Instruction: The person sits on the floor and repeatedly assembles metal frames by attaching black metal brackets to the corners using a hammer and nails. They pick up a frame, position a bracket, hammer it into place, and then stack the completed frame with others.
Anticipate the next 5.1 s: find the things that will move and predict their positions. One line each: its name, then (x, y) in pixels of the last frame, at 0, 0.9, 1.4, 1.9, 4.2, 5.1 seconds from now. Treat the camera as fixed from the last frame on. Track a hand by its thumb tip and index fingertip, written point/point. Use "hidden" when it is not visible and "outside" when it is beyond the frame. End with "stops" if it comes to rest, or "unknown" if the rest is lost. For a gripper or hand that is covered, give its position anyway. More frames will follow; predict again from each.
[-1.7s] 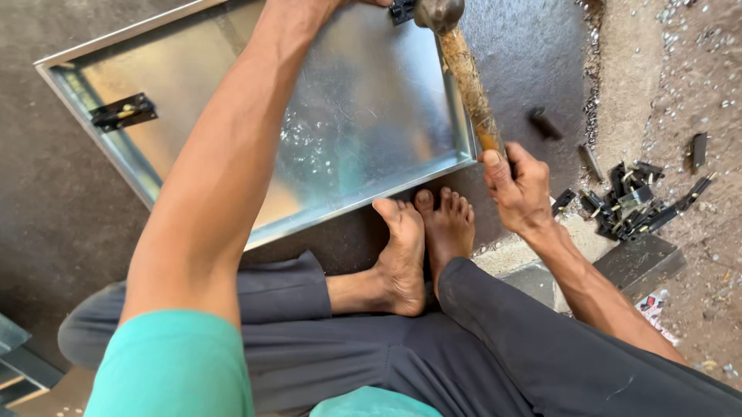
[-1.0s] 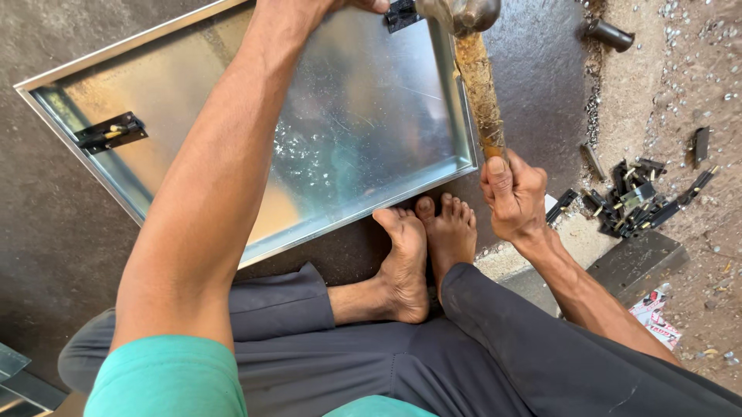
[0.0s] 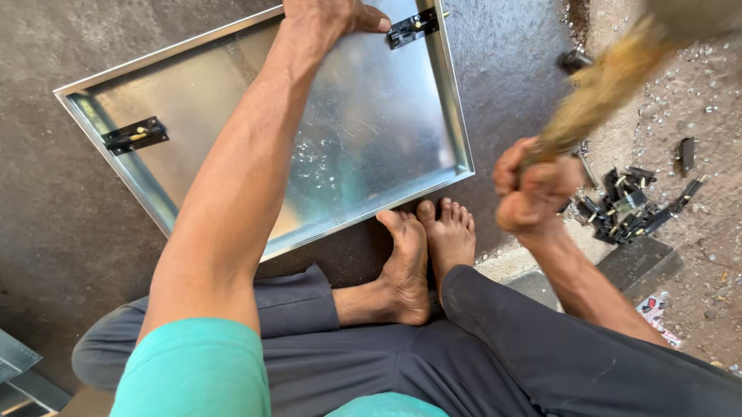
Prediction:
wooden-handled hammer: (609, 83) (670, 118) (503, 135) (488, 145) stops
shiny rectangular metal frame: (272, 125) (260, 133) (253, 138) (263, 190) hidden hidden
shiny rectangular metal frame: hidden hidden hidden hidden outside (233, 131)
right hand: (545, 182)/(512, 178) (506, 148)/(489, 152) (511, 187)/(526, 191) (384, 250)/(392, 231) (281, 27)/outside (388, 201)/(371, 167)

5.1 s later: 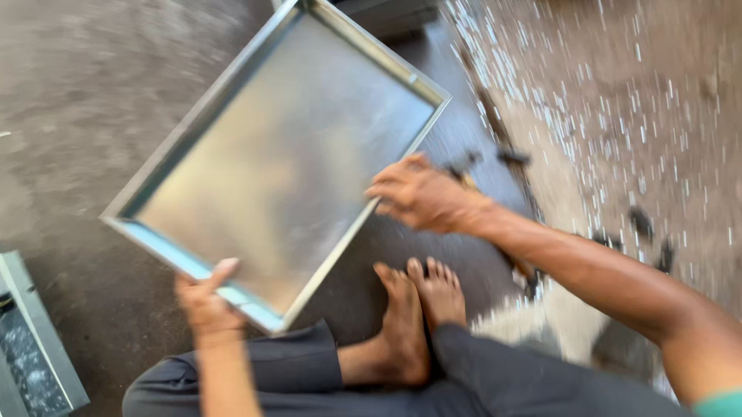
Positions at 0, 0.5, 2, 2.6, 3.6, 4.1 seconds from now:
shiny rectangular metal frame: (281, 160) (315, 177) (255, 204) (261, 199) (272, 193) (269, 202)
black bracket with brass pin: hidden hidden (369, 209) (382, 191) (387, 179) (388, 176)
left hand: (239, 265)/(202, 235) (377, 239)/(363, 229) (348, 217)/(348, 212) (358, 210)/(368, 194) (375, 203)/(370, 191) (380, 200)/(375, 188)
right hand: (380, 216)/(365, 193) (568, 244)/(585, 235) (459, 214)/(458, 211) (403, 229)/(401, 220) (404, 179)/(400, 162) (395, 196)/(403, 195)

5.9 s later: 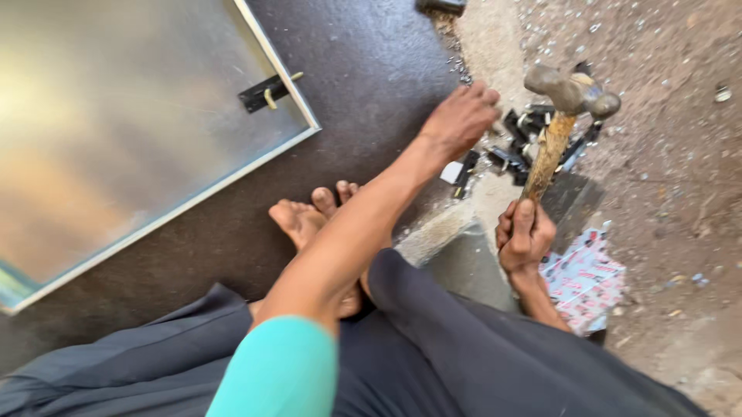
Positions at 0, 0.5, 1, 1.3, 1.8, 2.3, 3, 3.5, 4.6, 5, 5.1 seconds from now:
wooden-handled hammer: (551, 151) (464, 150) (512, 99) (349, 111) (431, 147) (429, 146) (358, 120) (374, 140) (412, 135) stops
shiny rectangular metal frame: (116, 122) (116, 122) (116, 122) (116, 122) (116, 122) (116, 122) (116, 122) (116, 122) (89, 113) (37, 126) (71, 121)
thin silver punch: hidden (250, 33) (275, 53) (276, 69) (429, 184) stops
thick dark cylindrical punch: (442, 6) (442, 6) (442, 6) (442, 6) (442, 6) (254, 9) (278, 78) (265, 70) (340, 148) (363, 172) (363, 172)
left hand: (478, 120)/(481, 116) (286, 54)/(291, 40) (283, 57)/(280, 40) (276, 66)/(281, 47) (384, 67)/(388, 47) (284, 26)/(282, 6) (285, 74)/(281, 49) (278, 75)/(274, 52) (274, 168)/(241, 155) (249, 117)/(209, 112) (261, 136)/(235, 131)
right hand: (528, 202)/(510, 217) (474, 203)/(469, 211) (497, 163)/(466, 171) (408, 157)/(417, 163) (444, 191)/(447, 217) (449, 197)/(442, 207) (403, 159)/(413, 171) (403, 181)/(411, 187) (393, 143)/(387, 136) (304, 113)/(308, 59) (368, 144)/(380, 100)

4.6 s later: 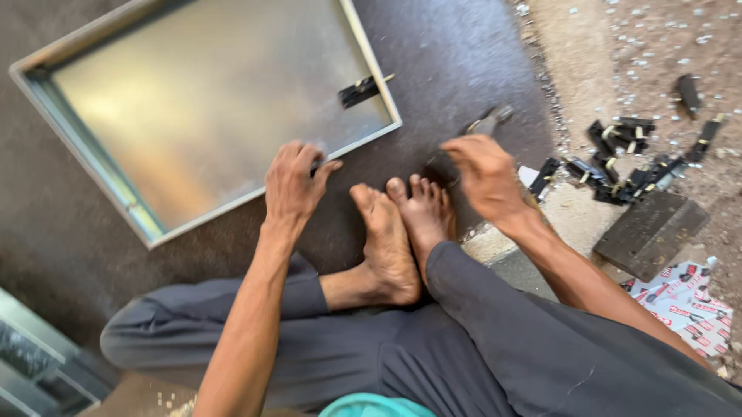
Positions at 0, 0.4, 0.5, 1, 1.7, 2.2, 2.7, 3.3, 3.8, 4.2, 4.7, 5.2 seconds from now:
wooden-handled hammer: (481, 130) (481, 130) (481, 130) (485, 141) (425, 129) (416, 123) (439, 99) (535, 100) (606, 119) (510, 102) (447, 115) (488, 96)
shiny rectangular metal frame: (211, 104) (178, 109) (199, 108) (214, 117) (191, 113) (200, 102) stops
thin silver punch: (488, 190) (488, 190) (488, 190) (488, 190) hidden hidden hidden hidden hidden (355, 56) (316, 36) (358, 84)
thick dark cylindrical punch: (416, 149) (435, 172) stops
left hand: (344, 161)/(319, 147) (330, 112)/(300, 105) (338, 131)/(317, 125) (346, 143)/(331, 141) (345, 141)/(333, 137) (343, 123)/(334, 122) (345, 57)/(322, 49) (355, 61)/(338, 46) (483, 187)/(493, 186) (355, 70)/(357, 56) (328, 52)/(332, 44) (350, 56)/(313, 18)
right hand: (456, 146)/(451, 139) (377, 114)/(386, 65) (431, 146)/(447, 105) (502, 200)/(510, 200) (449, 178)/(458, 201) (440, 166)/(450, 185) (459, 164)/(462, 182) (489, 183)/(479, 181) (582, 190)/(564, 201) (526, 172)/(511, 194) (464, 169)/(468, 191) (461, 164)/(457, 172)

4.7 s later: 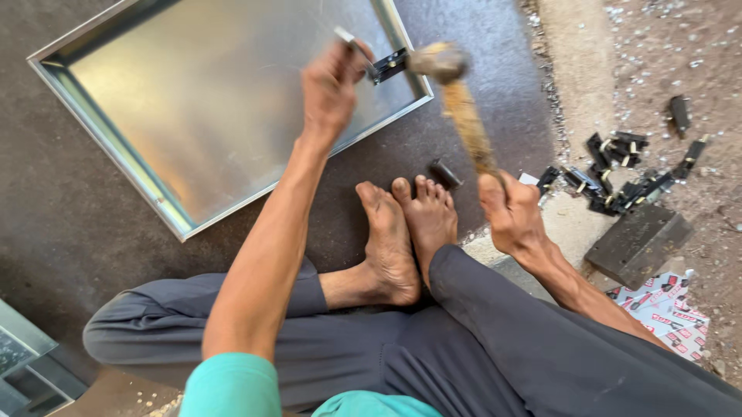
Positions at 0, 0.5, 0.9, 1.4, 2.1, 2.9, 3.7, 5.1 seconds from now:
wooden-handled hammer: (466, 125) (509, 109) (562, 138) (525, 156) (504, 163) stops
shiny rectangular metal frame: (230, 93) (230, 93) (230, 93) (227, 94) (269, 100) (225, 109) (205, 120) (211, 83)
black bracket with brass pin: hidden hidden hidden hidden hidden (613, 161) (319, 74) outside
thin silver punch: (348, 39) (384, 90) (408, 125) (434, 162) stops
left hand: (356, 56)/(361, 49) (372, 62)/(340, 23) (379, 60)/(345, 20) (407, 62)/(376, 54) (192, 90)/(111, 11) (331, 177)/(309, 175) (293, 102)/(282, 67) (337, 27)/(327, 6)
right hand: (482, 177)/(482, 199) (481, 172)/(473, 179) (475, 192)/(478, 180) (536, 199)/(550, 200) (380, 170)/(401, 108) (576, 156)/(589, 145) (544, 77)/(547, 79) (382, 42)/(391, 31)

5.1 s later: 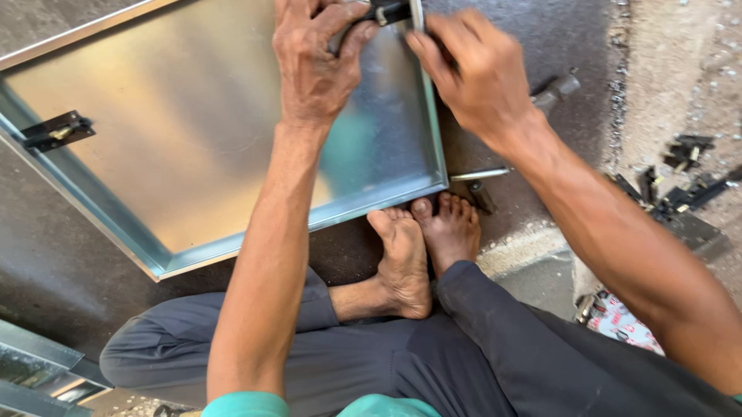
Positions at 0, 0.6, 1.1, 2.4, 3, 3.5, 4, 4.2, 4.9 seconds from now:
wooden-handled hammer: (547, 102) (530, 102) (486, 68) (544, 119) (561, 50) (530, 173) (534, 128) (682, 37) (640, 113)
shiny rectangular metal frame: (226, 116) (229, 156) stops
black bracket with brass pin: (392, 13) (375, 64) (356, 63) (418, 80) stops
thin silver punch: (479, 175) (479, 175) (479, 175) outside outside (520, 238) stops
thick dark cylindrical punch: (481, 197) (481, 197) (481, 197) (481, 197) (481, 197) (562, 38) outside outside outside
left hand: (371, 28)/(361, 6) (371, 38)/(358, 37) (369, 28)/(354, 34) outside outside (556, 42)/(571, 15) outside outside outside
right hand: (427, 50)/(439, 35) (529, 174)/(531, 171) (489, 131)/(500, 133) (559, 192)/(551, 210) (550, 152)/(551, 171) (538, 224)/(531, 246) (550, 193)/(545, 219) (648, 166)/(624, 173) (504, 125)/(504, 143)

